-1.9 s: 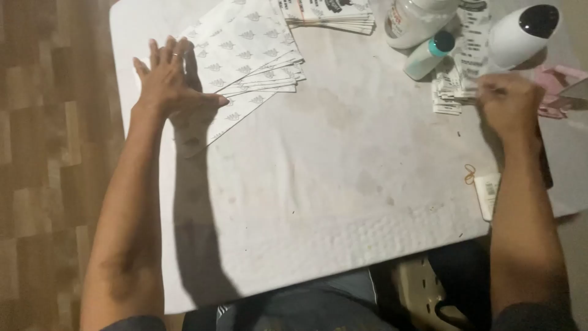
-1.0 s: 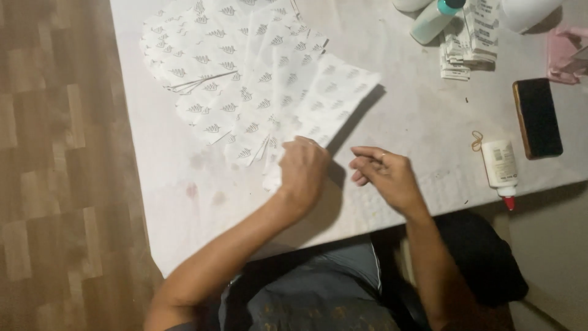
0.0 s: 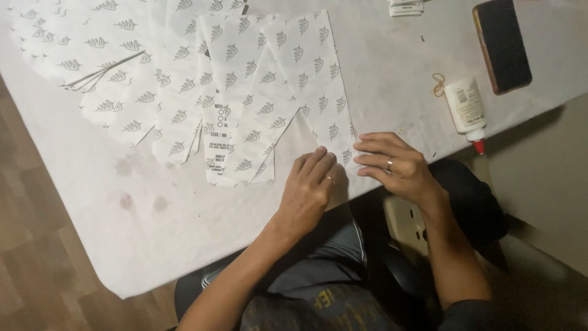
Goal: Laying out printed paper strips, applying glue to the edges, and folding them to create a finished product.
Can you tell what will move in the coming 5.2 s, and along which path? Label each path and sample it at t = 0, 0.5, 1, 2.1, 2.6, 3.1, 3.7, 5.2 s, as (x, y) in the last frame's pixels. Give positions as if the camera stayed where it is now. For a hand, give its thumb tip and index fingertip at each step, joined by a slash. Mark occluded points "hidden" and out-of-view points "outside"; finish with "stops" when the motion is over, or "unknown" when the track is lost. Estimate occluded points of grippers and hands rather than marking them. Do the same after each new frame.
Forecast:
leaf-print paper strip: (314, 83) (313, 81) (312, 80) (371, 67) (382, 66) stops
leaf-print paper strip: (262, 106) (262, 106) (262, 106) (285, 79) (324, 81) (289, 75) (336, 71) (335, 78)
leaf-print paper strip: (231, 60) (231, 60) (231, 60) (231, 60) (263, 101) (246, 101) (246, 101) (272, 117)
left hand: (334, 174)/(338, 167) (341, 170)/(340, 170) (333, 170)/(338, 171) (265, 143)/(232, 128) (340, 147)/(332, 128) (307, 141)/(294, 119) (359, 144)/(351, 119) (331, 185)/(301, 153)
right hand: (354, 169)/(354, 160) (352, 163)/(356, 163) (355, 161)/(359, 158) (398, 122)/(415, 117) (354, 174)/(354, 154) (341, 184)/(351, 148) (377, 157)/(377, 146) (380, 150)/(363, 149)

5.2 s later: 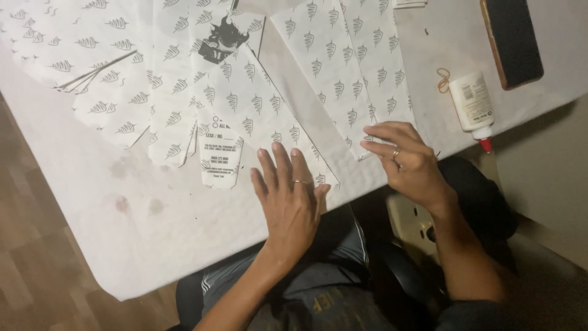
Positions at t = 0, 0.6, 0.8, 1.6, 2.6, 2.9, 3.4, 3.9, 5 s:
leaf-print paper strip: (266, 115) (287, 97) (287, 98) (300, 83) (294, 82) (294, 84) (298, 88) (297, 89) (316, 90)
leaf-print paper strip with logo: (220, 133) (220, 133) (220, 133) (220, 133) (220, 133) (220, 133) (214, 90) (168, 92) (250, 101)
left hand: (327, 184)/(296, 152) (331, 199)/(319, 175) (324, 199)/(325, 191) (327, 184)/(330, 174) (332, 170)/(327, 167) (327, 166)/(325, 163) (239, 149)/(198, 145) (189, 145)/(196, 133) (306, 170)/(314, 146)
right hand: (379, 147)/(361, 147) (364, 163)/(360, 151) (337, 189)/(335, 183) (340, 178)/(339, 171) (341, 168)/(341, 167) (337, 163)/(339, 161) (343, 161)/(332, 159) stops

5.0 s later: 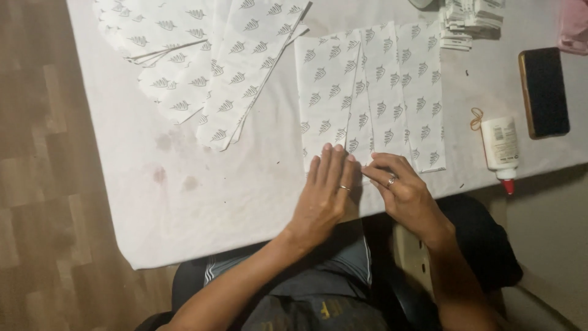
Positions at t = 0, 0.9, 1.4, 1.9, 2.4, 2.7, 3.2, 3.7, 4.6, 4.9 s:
leaf-print paper strip with logo: (326, 101) (318, 105) (319, 111) (318, 109) (317, 108) (318, 111) (318, 114) (317, 114) stops
leaf-print paper strip: hidden hidden hidden hidden hidden hidden (249, 63) (188, 66) (284, 133) (270, 106)
leaf-print paper strip: hidden hidden hidden hidden hidden hidden hidden (171, 55) (246, 106) (200, 111)
left hand: (338, 180)/(353, 158) (327, 189)/(336, 171) (329, 192)/(333, 187) (331, 192)/(328, 193) (325, 192)/(326, 194) (278, 156)/(286, 154) (220, 116)/(205, 95) (158, 78)/(161, 78) (222, 154)/(209, 135) (193, 160)/(191, 152)
right hand: (370, 179)/(363, 175) (373, 178)/(363, 174) (340, 193)/(336, 191) (340, 190)/(338, 190) (333, 189)/(337, 183) (340, 184)/(339, 183) (339, 186)/(341, 184) (339, 186)/(339, 182) (290, 162)/(294, 143) (306, 167)/(311, 160)

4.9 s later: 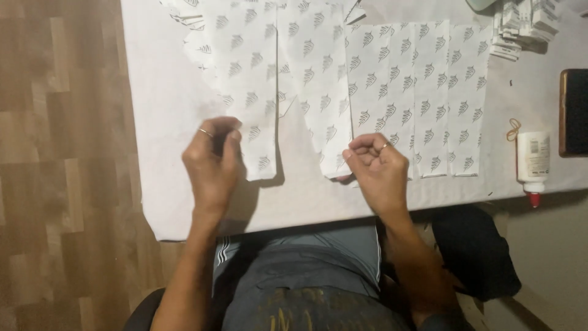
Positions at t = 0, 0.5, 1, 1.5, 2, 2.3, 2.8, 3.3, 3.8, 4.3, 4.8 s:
leaf-print paper strip: (320, 87) (318, 95) (323, 97) (320, 99) (319, 104) (327, 104) stops
leaf-print paper strip: (246, 83) (253, 87) (253, 87) (253, 87) (252, 85) (277, 95) (279, 96) (278, 97) (280, 102) stops
left hand: (234, 134)/(235, 124) (323, 189)/(326, 175) (327, 193)/(328, 184) (329, 184)/(326, 181) (264, 177)/(271, 151) (301, 178)/(295, 155) (292, 196)/(289, 180) (289, 194)/(292, 182) (289, 201)/(289, 188) (290, 199)/(288, 194) (289, 192)/(286, 192)
right hand: (346, 156)/(351, 149) (340, 183)/(339, 174) (337, 190)/(336, 186) (337, 184)/(341, 180) (342, 183)/(324, 175) (341, 189)/(323, 177) (296, 198)/(293, 183) (298, 193)/(297, 181) (303, 196)/(302, 190) (299, 198)/(301, 194) (301, 189)/(303, 187)

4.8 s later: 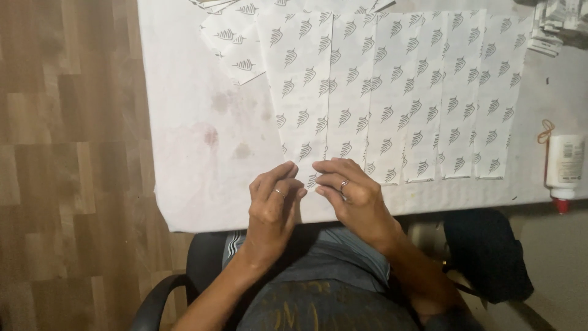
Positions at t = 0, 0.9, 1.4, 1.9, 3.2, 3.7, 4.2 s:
leaf-print paper strip: (300, 94) (309, 102) stops
leaf-print paper strip: hidden hidden outside (240, 33) (266, 94) stops
leaf-print paper strip: hidden hidden hidden (213, 49) (194, 100) stops
left hand: (303, 188)/(300, 188) outside outside outside (279, 197)/(278, 182) (274, 195)/(269, 192) (264, 188)/(265, 185)
right hand: (316, 185)/(317, 183) (333, 181)/(311, 172) (335, 181)/(310, 173) (322, 185)/(308, 176) (282, 194)/(281, 184) (279, 195)/(282, 191) (281, 188)/(283, 186)

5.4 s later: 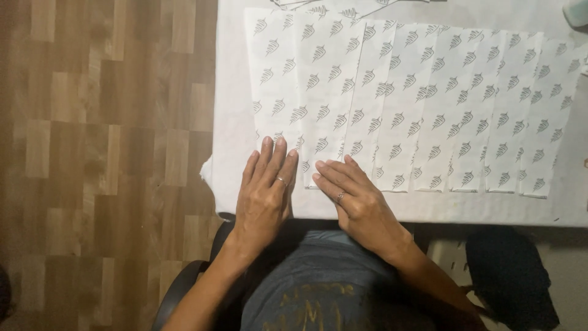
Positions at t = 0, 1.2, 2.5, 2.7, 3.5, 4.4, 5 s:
leaf-print paper strip: (274, 92) (274, 95) (287, 105) stops
leaf-print paper strip: hidden hidden outside (283, 4) (238, 95) (243, 94) (274, 83)
left hand: (291, 178)/(297, 154) (281, 186)/(280, 180) outside (256, 13)/outside (232, 156)/(230, 141) (241, 182)/(237, 181) (246, 194)/(260, 175)
right hand: (330, 190)/(313, 179) (286, 187)/(291, 188) (297, 184)/(291, 178) (295, 185)/(289, 176) (283, 187)/(272, 177) (246, 183)/(251, 182) (282, 183)/(266, 170)

